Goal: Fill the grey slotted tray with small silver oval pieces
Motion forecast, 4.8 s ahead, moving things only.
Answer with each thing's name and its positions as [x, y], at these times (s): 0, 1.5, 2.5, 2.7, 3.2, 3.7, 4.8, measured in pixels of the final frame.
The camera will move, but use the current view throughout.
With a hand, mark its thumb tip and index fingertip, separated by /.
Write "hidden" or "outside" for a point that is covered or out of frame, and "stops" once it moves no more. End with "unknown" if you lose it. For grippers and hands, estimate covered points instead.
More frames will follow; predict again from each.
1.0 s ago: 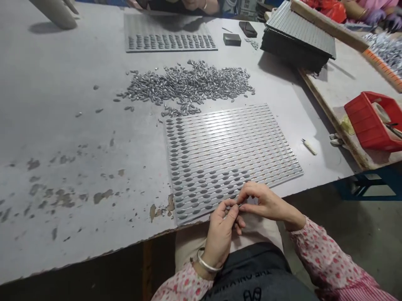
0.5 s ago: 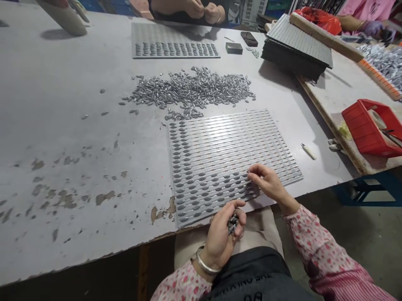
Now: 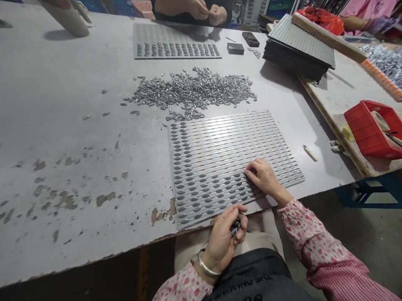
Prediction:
handful of small silver oval pieces: [235, 227] [227, 228] [227, 225] [226, 220] [226, 212] [227, 214] [232, 212]
left hand: [239, 208]/[245, 210] [234, 212]/[240, 199] [231, 207]/[234, 205] [229, 203]/[230, 200] [228, 200]/[231, 192] [228, 199]/[231, 187] [236, 202]/[237, 191]
right hand: [247, 171]/[248, 173] [235, 211]/[230, 212] [230, 172]/[232, 173] [231, 174]/[233, 177] [239, 172]/[240, 173] [237, 177]/[238, 178] [248, 172]/[244, 170]

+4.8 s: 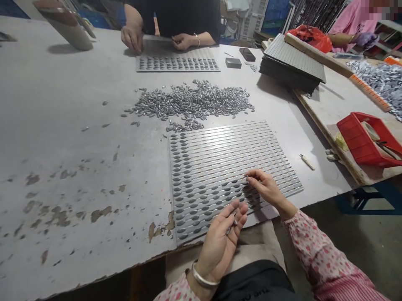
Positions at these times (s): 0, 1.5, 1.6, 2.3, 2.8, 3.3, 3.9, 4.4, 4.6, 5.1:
handful of small silver oval pieces: [232, 224] [223, 225] [224, 223] [222, 216] [225, 219] [225, 220] [226, 220] [225, 222] [230, 225] [231, 225]
left hand: [237, 213]/[237, 202] [222, 212]/[225, 207] [223, 211]/[226, 209] [224, 208]/[222, 199] [225, 210]/[227, 204] [226, 208]/[228, 202] [225, 208]/[231, 199] [223, 207]/[230, 197] [229, 212]/[232, 206] [231, 214]/[233, 206]
right hand: [248, 181]/[244, 180] [218, 180]/[218, 181] [220, 180]/[220, 182] [228, 189]/[230, 191] [228, 177]/[230, 179] [232, 196]/[232, 196] [236, 174]/[240, 177] [240, 193]/[237, 194] [249, 173]/[248, 174] [245, 174]/[245, 174]

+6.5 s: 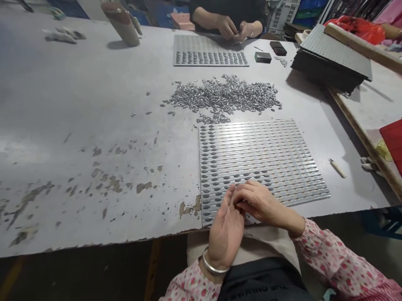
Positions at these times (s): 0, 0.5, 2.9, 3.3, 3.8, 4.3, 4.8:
handful of small silver oval pieces: hidden hidden [199, 117] [212, 182] [220, 194] [221, 209] [221, 210]
left hand: [225, 197]/[234, 184] [217, 201]/[222, 193] [205, 112]/[200, 117] [208, 170]/[209, 167] [216, 185]/[218, 182] [224, 194]/[227, 192] [225, 196]/[227, 196]
right hand: [237, 204]/[236, 206] [228, 172]/[228, 173] [247, 156]/[248, 152] [247, 182]/[245, 182] [236, 196]/[234, 198] [244, 172]/[242, 174] [240, 172]/[237, 173]

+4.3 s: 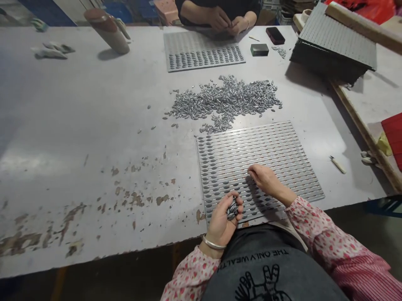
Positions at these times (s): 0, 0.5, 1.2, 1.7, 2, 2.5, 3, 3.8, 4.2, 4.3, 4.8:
left hand: [234, 196]/[237, 194] [235, 198]/[237, 197] [237, 200]/[238, 197] [238, 200]/[240, 196] [236, 199]/[235, 197] [227, 195]/[230, 191] [230, 198]/[232, 198] [227, 194]/[229, 191] [230, 197]/[229, 194] [231, 198]/[230, 195] [229, 193]/[227, 191]
right hand: [250, 172]/[248, 174] [246, 172]/[243, 173] [243, 176]/[242, 175] [242, 178]/[243, 180] [241, 177]/[242, 179] [235, 182]/[235, 184] [232, 175]/[233, 176] [234, 179]/[232, 180] [228, 173]/[228, 174] [228, 173]/[228, 174] [232, 190]/[230, 189]

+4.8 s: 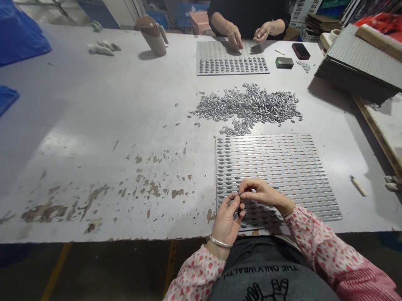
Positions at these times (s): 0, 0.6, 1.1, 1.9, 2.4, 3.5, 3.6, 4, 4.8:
right hand: [243, 194]/[240, 193] [238, 173]/[238, 174] [241, 197]/[240, 195] [239, 169]/[239, 170] [249, 183]/[247, 184] [249, 192]/[248, 191] [252, 181]/[250, 182] [246, 176]/[246, 177] [250, 180]/[249, 181]

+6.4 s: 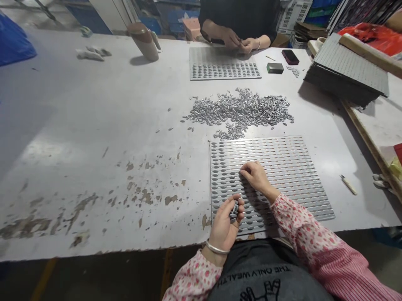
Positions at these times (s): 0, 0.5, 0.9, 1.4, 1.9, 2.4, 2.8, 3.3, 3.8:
handful of small silver oval pieces: [234, 212] [236, 212] [230, 206] [234, 212] [230, 206] [229, 205] [230, 205] [229, 198] [229, 201]
left hand: [235, 200]/[238, 197] [237, 198]/[236, 195] [230, 195]/[232, 190] [237, 199]/[237, 195] [232, 192]/[231, 193] [230, 193]/[230, 191] [232, 190]/[231, 188] [229, 186]/[230, 182] [229, 188]/[232, 184]
right hand: [242, 171]/[242, 172] [240, 181]/[241, 183] [237, 186]/[234, 183] [233, 167]/[234, 168] [233, 183]/[232, 182] [234, 165]/[232, 165] [233, 166]/[233, 167] [236, 162]/[234, 163] [234, 161]/[234, 163]

